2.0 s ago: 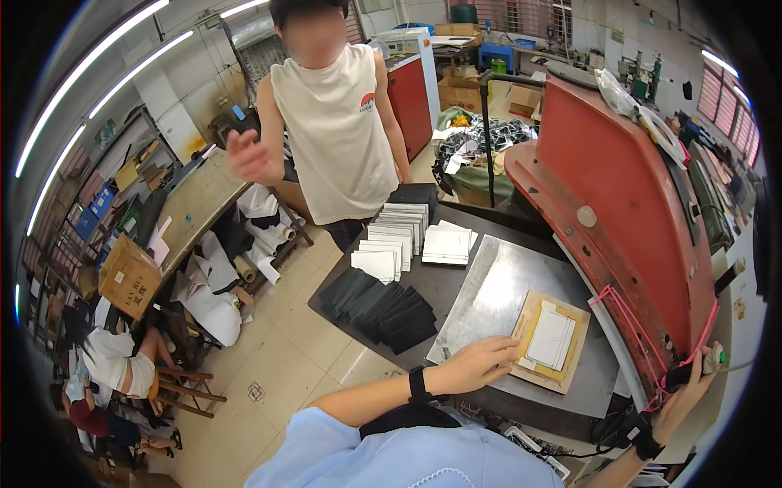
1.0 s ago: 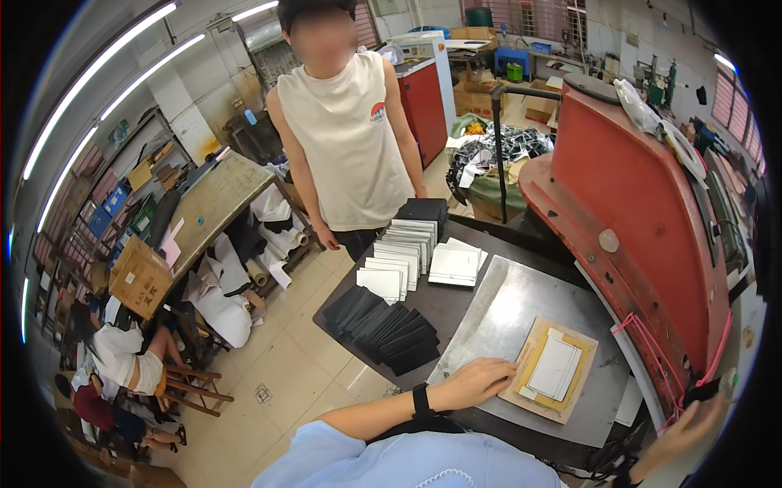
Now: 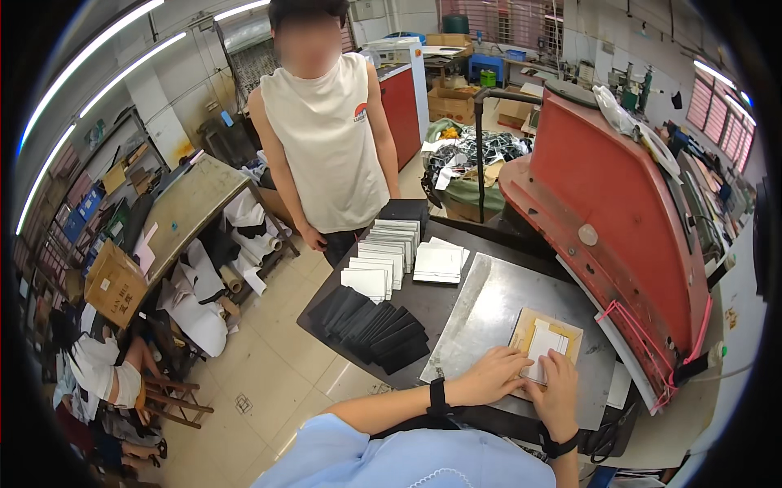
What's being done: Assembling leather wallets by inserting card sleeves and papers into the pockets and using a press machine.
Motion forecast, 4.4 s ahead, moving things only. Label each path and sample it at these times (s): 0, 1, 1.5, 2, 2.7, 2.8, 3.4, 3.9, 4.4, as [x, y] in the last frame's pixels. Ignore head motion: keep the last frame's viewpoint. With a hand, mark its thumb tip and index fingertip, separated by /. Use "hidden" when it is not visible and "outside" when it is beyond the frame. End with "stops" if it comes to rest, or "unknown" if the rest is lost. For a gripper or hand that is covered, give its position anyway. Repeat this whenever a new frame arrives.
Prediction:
black and white card holder: [546, 349] [553, 363] [502, 347] [508, 354] [504, 392] [492, 389] [404, 333] [402, 335] [401, 338]
thin black leather trim strip: hidden hidden [552, 356] [597, 456] hidden hidden hidden hidden hidden
left hand: [523, 382]/[530, 359] [526, 358]/[533, 351] [483, 349]/[489, 338] [488, 355]/[496, 344] [473, 388]/[478, 369] [453, 381]/[454, 363] [416, 347]/[409, 328] [425, 349]/[424, 318] [404, 365]/[406, 346]
right hand: [529, 384]/[545, 360] [584, 364]/[572, 357] [528, 407]/[533, 396] [592, 465]/[597, 456] [521, 401]/[519, 392] [514, 394]/[515, 394] [480, 377]/[478, 365] [535, 369]/[530, 359] [447, 288]/[450, 265]

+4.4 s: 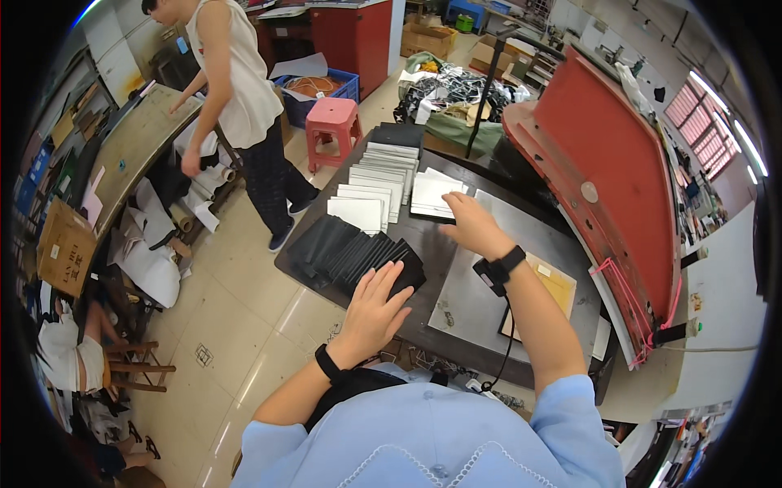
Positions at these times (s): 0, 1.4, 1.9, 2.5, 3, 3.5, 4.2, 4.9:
black and white card holder: [435, 196] [527, 335] [544, 304] stops
left hand: [406, 312]/[409, 291] [512, 327]/[508, 323] [516, 310]/[526, 294] [520, 312]/[532, 290] [517, 311]/[530, 287] [520, 312]/[533, 289] [516, 310]/[530, 287] [516, 319]/[531, 296]
right hand: [444, 225]/[448, 201] [538, 348]/[532, 341] [552, 310]/[552, 301] stops

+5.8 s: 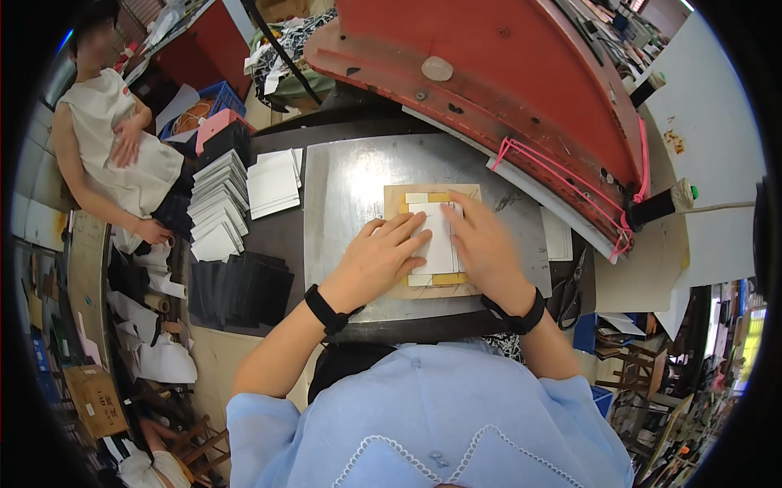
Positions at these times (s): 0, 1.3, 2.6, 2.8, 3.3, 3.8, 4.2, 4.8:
red press swing arm: [501, 59] [501, 59] [501, 59] [501, 59] [501, 59] [511, 63] [476, 70] [434, 112]
left hand: [420, 263]/[426, 234] [426, 260]/[433, 232] [388, 260]/[398, 224] [383, 306]/[391, 280] [381, 338]/[384, 323] [373, 366]/[380, 352] [407, 378]/[417, 360] [456, 437]/[453, 315]
right hand: [453, 239]/[449, 210] [453, 284]/[445, 260] [563, 266]/[569, 252] [549, 257]/[558, 227] [651, 216]/[661, 204] [639, 199]/[655, 185] [599, 278]/[615, 257] [683, 214]/[678, 185]

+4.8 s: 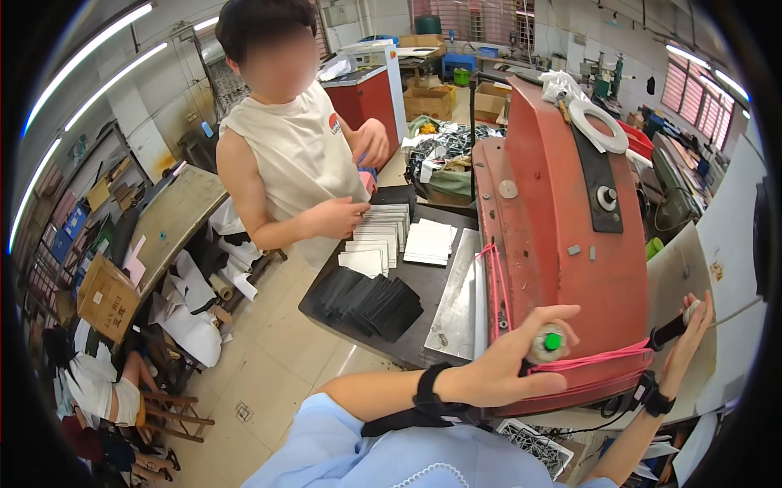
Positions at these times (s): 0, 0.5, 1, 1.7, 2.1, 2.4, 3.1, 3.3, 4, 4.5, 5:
black and white card holder: [540, 314] [540, 314] [540, 314] [540, 314] [540, 314] [540, 314] [545, 312] [548, 310] [523, 311] [521, 340] [501, 357]
red press swing arm: [565, 226] [566, 238] [561, 258] [580, 231] [597, 227] [606, 212] [604, 203] stops
thin black leather trim strip: hidden hidden hidden hidden hidden hidden hidden hidden [558, 306] [573, 327] [585, 347]
left hand: [562, 384]/[572, 307] [503, 316]/[518, 297] [483, 328]/[496, 326] [596, 397]/[611, 315] [512, 365]/[523, 356] [507, 329]/[508, 318] [533, 330]/[527, 320] [539, 325]/[539, 308] [509, 311]/[507, 303] [498, 342]/[505, 330] [499, 346]/[510, 325]
right hand: [704, 308]/[705, 292] [698, 318]/[687, 302] [685, 325]/[670, 320] [719, 306]/[719, 294] [674, 345]/[667, 317] [661, 327]/[691, 316] [538, 340]/[549, 323] [551, 331]/[556, 326] [552, 319]/[535, 325] [563, 325]/[546, 328] [615, 359]/[608, 352]

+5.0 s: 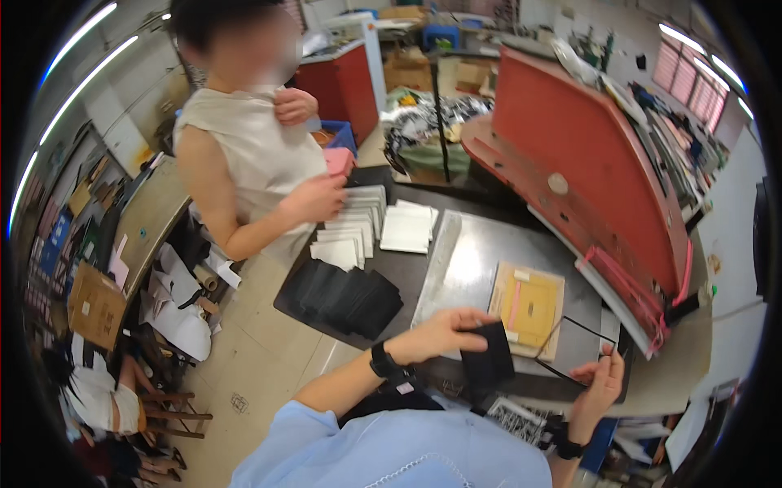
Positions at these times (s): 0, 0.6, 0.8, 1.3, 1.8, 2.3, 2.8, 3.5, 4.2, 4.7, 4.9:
black and white card holder: [486, 356] [507, 336] [499, 338] [497, 342] [458, 338] [424, 340] [403, 323] [383, 312] stops
left hand: [483, 345]/[495, 321] [488, 320]/[500, 315] [474, 324]/[481, 318] [473, 331]/[478, 322] [445, 330]/[453, 324] [402, 339]/[415, 337] [397, 319]/[399, 292] [482, 342]/[490, 311] [481, 328]/[496, 307] [396, 247]/[401, 214] [400, 241]/[402, 216]
right hand: [609, 356]/[601, 347] [531, 362]/[531, 350] [527, 352]/[524, 347] [526, 349]/[523, 348] [457, 380]/[454, 370] [489, 340]/[485, 325] [432, 330]/[433, 318] [554, 298]/[562, 283] [561, 316]/[578, 299] [528, 381]/[562, 342] [527, 379]/[560, 345]

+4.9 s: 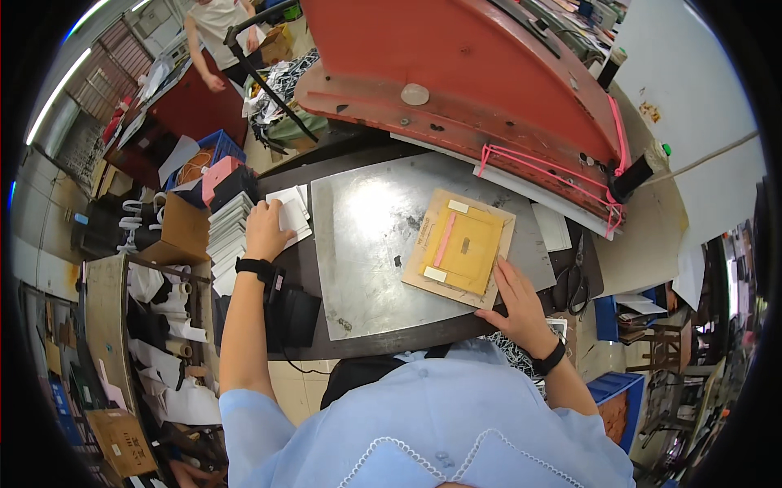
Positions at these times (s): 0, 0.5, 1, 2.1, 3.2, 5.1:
black and white card holder: [287, 216] [369, 275] [418, 267] [387, 254] [374, 297] [400, 306]
wooden cutting die with yellow pad: [459, 248] [456, 247] [459, 246] [437, 244] [426, 249] [425, 245]
left hand: [290, 230]/[279, 206] [360, 258]/[362, 246] [411, 255]/[415, 242] [380, 243]/[386, 233] [364, 291]/[368, 275] [366, 298]/[381, 294]
right hand: [480, 314]/[499, 266] [477, 308]/[492, 270] [481, 305]/[491, 273] [445, 301]/[460, 274] [449, 302]/[445, 286] [427, 297]/[426, 303]

